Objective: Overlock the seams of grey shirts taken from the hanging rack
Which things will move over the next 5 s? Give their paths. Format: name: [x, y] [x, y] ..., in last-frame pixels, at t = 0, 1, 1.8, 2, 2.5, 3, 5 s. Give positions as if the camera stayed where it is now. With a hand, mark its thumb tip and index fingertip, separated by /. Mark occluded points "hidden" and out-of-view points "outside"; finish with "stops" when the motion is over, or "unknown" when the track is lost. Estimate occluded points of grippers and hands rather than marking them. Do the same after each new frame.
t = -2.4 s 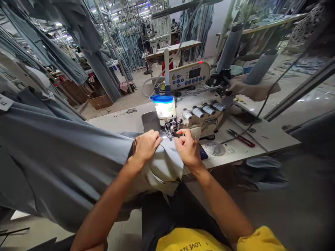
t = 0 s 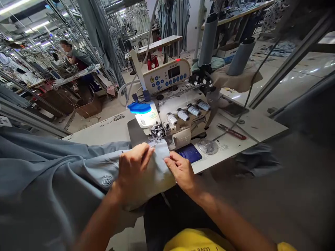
grey shirt: [71, 185] [78, 184] [82, 195] [87, 195] [90, 195] [86, 197] [56, 202]
left hand: [151, 148]/[148, 153] [153, 149]/[148, 146] [168, 201]/[174, 194] [172, 211]/[177, 212] [177, 222]/[182, 217] [175, 207]/[176, 199] unknown
right hand: [164, 158]/[167, 163] [164, 155]/[169, 152] [175, 205]/[182, 212] [179, 214]/[187, 224] [189, 219]/[187, 234] [185, 209]/[177, 210] [160, 150]/[160, 145]

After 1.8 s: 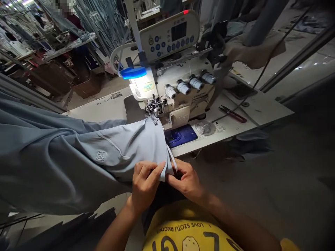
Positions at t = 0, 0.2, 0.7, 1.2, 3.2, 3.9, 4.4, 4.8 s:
grey shirt: [73, 160] [78, 160] [80, 160] [77, 161] [48, 165] [88, 151] [85, 157] [45, 161]
thin trimmed fabric strip: [172, 157] [172, 157] [172, 157] hidden hidden [196, 164] [197, 171] hidden
left hand: [158, 171]/[165, 165] [161, 179]/[166, 179] [165, 187]/[170, 183] [165, 176]/[166, 169] unknown
right hand: [165, 175]/[171, 180] [168, 182]/[174, 189] [176, 185]/[172, 196] [173, 177]/[166, 178] [155, 125]/[155, 120] [206, 174]/[202, 179] [205, 169]/[202, 166] [154, 147]/[157, 149]

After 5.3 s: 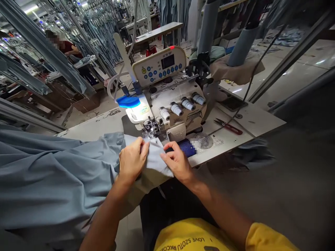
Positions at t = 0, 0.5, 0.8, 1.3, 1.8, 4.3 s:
grey shirt: [65, 181] [76, 178] [78, 178] [85, 185] [87, 190] [74, 166]
left hand: [147, 144]/[143, 150] [146, 142]/[142, 147] [165, 171]/[157, 157] [156, 195]/[165, 183] [166, 209]/[174, 205] [128, 101]/[125, 102]
right hand: [160, 154]/[163, 151] [160, 154]/[156, 138] [161, 168]/[161, 149] [168, 196]/[173, 201] [175, 208]/[184, 218] [186, 161]/[181, 160]

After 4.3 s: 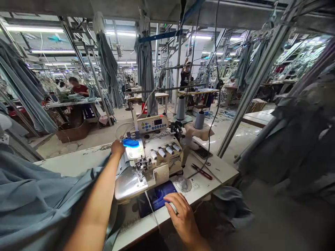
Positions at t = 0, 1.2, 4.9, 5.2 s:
grey shirt: [50, 202] [43, 175] stops

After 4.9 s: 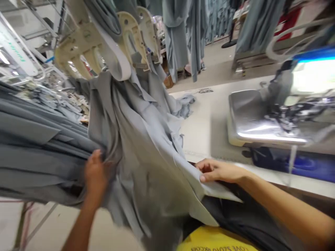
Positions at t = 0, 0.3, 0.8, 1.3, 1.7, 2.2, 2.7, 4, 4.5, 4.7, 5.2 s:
grey shirt: [147, 160] [149, 129] [171, 141] [184, 122] [195, 120] [205, 117] [207, 120] [204, 121] [210, 129] [215, 129] [216, 128]
right hand: [201, 179]/[200, 180] [231, 170]/[234, 174] [279, 149]/[275, 149] [325, 121]/[325, 118] [306, 145]/[293, 148] [304, 145]/[292, 151] [314, 137]/[309, 149] [303, 155]/[313, 148] [293, 191]/[295, 196] [307, 198]/[319, 214] outside/[331, 192]

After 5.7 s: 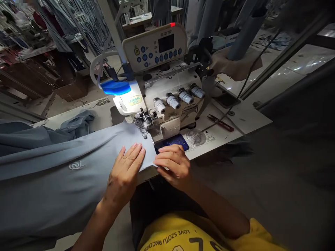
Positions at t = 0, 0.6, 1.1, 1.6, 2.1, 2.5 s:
grey shirt: [65, 181] [41, 181] [29, 196] [6, 209] [14, 207] outside
left hand: [134, 166]/[147, 151] [131, 135]/[137, 126] unknown
right hand: [158, 165]/[153, 163] [148, 153]/[146, 151] [146, 163]/[144, 167] [141, 142]/[139, 142] [137, 172]/[138, 163] [135, 181]/[143, 186]

